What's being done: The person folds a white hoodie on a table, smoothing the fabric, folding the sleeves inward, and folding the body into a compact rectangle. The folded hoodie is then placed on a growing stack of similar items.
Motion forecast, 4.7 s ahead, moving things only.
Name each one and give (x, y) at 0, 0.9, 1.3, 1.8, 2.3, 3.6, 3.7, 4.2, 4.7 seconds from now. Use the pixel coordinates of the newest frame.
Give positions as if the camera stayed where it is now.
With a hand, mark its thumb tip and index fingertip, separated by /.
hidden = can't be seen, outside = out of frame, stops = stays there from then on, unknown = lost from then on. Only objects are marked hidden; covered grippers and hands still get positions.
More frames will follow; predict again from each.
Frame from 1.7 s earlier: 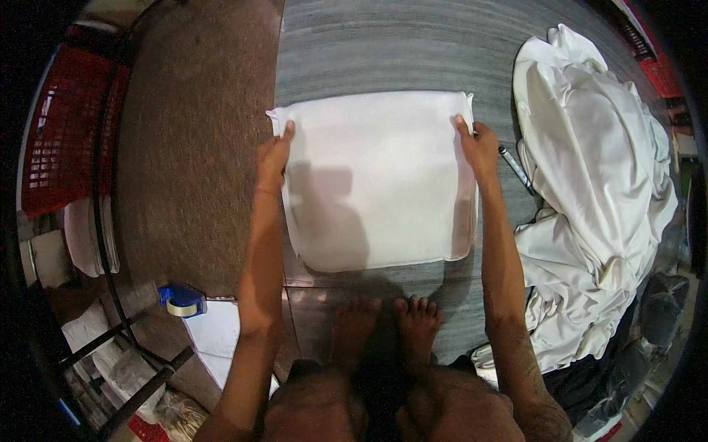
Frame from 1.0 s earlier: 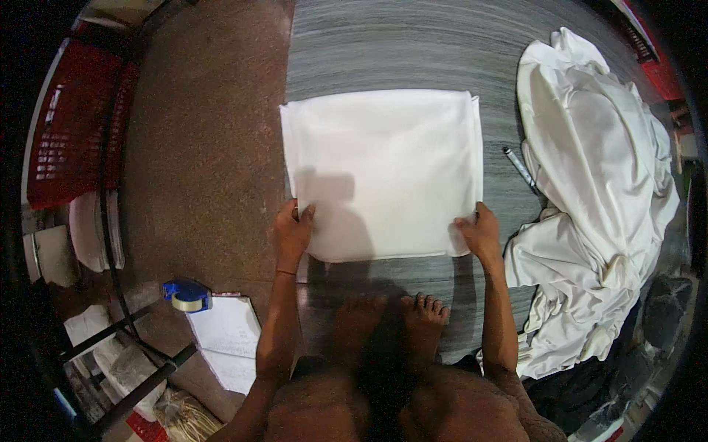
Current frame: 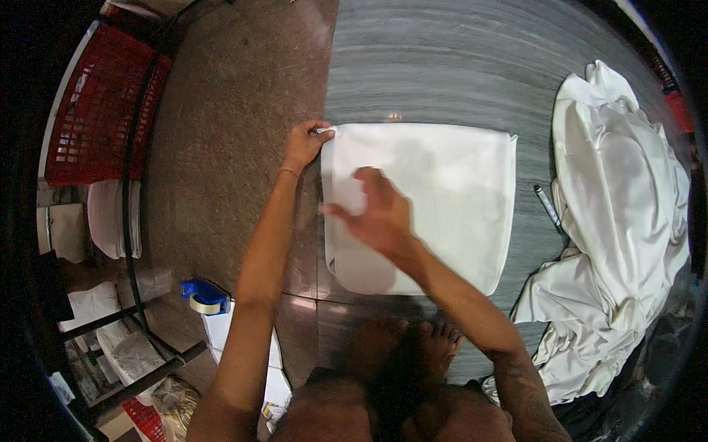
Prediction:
white hoodie: (420, 204) (428, 199) (426, 200) (427, 200) (397, 206) (406, 154) (402, 157) (406, 180) (407, 179)
left hand: (328, 134)/(324, 122) (349, 155)/(347, 152) (378, 155)/(377, 147) (371, 174)/(369, 162) (346, 216)/(348, 203) (343, 251)/(320, 238) (341, 257)/(321, 243) (407, 238)/(395, 211) (403, 223)/(401, 213)
right hand: (351, 191)/(366, 179) (361, 162)/(361, 157) (353, 165)/(353, 159) (355, 162)/(354, 158) (402, 200)/(416, 188) (491, 229)/(507, 230) (489, 239)/(501, 242) (433, 230)/(441, 210) (457, 206)/(461, 197)

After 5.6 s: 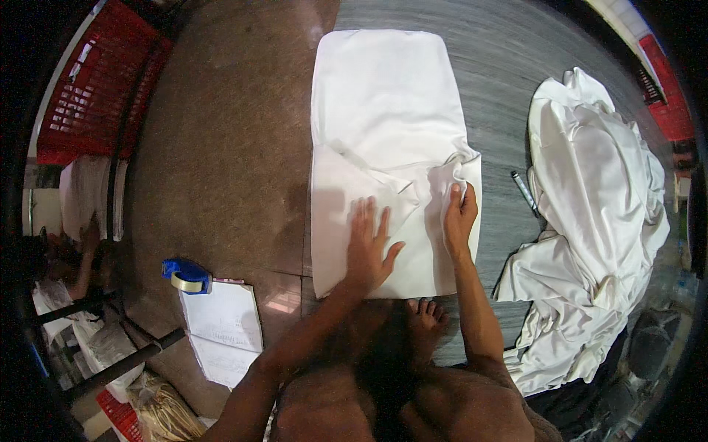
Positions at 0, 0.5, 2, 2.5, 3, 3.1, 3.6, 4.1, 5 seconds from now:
white hoodie: (394, 166) (394, 165) (399, 162) (394, 166) (397, 168) (391, 166) (392, 164) (390, 158) (380, 148)
left hand: (397, 244)/(380, 210) (393, 191)/(396, 186) (378, 190)/(379, 175) (363, 187)/(365, 175) (367, 184)/(363, 166) (365, 184)/(360, 165) (377, 193)/(361, 167) (361, 168)/(335, 147) (335, 28)/(336, 28)
right hand: (458, 186)/(456, 183) (430, 219)/(426, 214) (467, 240)/(470, 235) (449, 288)/(456, 271) (445, 303)/(446, 291) (443, 300)/(444, 290) (424, 188)/(444, 168) (428, 170)/(448, 152) (440, 28)/(441, 29)

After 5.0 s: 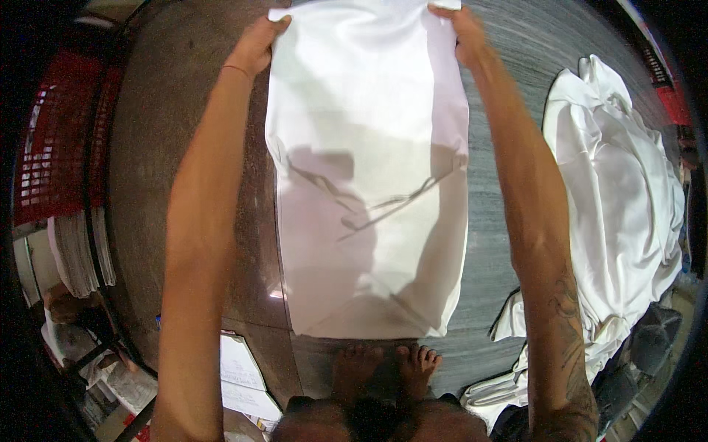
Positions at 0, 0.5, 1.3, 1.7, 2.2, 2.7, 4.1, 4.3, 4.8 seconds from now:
white hoodie: (367, 171) (374, 245) (377, 236) (378, 242) (377, 237) (378, 284) (376, 290) stops
left hand: (297, 19)/(300, 17) (295, 311)/(299, 302) (284, 180)/(284, 160) (305, 185)/(286, 155) (305, 322)/(321, 305) (294, 339)/(299, 322) (294, 344)/(293, 339) (275, 285)/(272, 280) (277, 243)/(266, 239)
right hand: (440, 8)/(442, 8) (449, 308)/(460, 301) (472, 152)/(486, 150) (457, 167)/(480, 148) (434, 330)/(426, 302) (464, 331)/(466, 317) (472, 344)/(469, 338) (482, 292)/(486, 285) (483, 242)/(487, 243)

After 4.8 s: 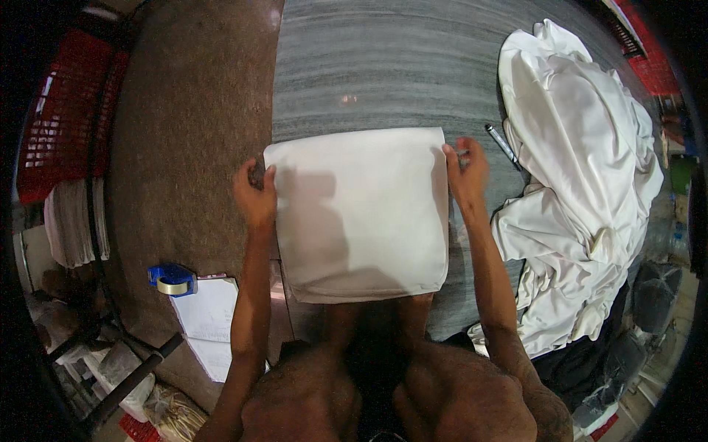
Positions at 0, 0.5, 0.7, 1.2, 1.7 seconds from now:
white hoodie: (361, 214) (364, 212) (359, 211) (363, 227) (357, 199)
left hand: (271, 171)/(261, 170) (306, 290)/(310, 271) (305, 286)/(308, 265) (299, 299)/(308, 283) (277, 195)/(283, 187)
right hand: (450, 150)/(456, 155) (434, 301)/(418, 273) (376, 309)/(368, 258) (446, 288)/(437, 274) (423, 162)/(419, 156)

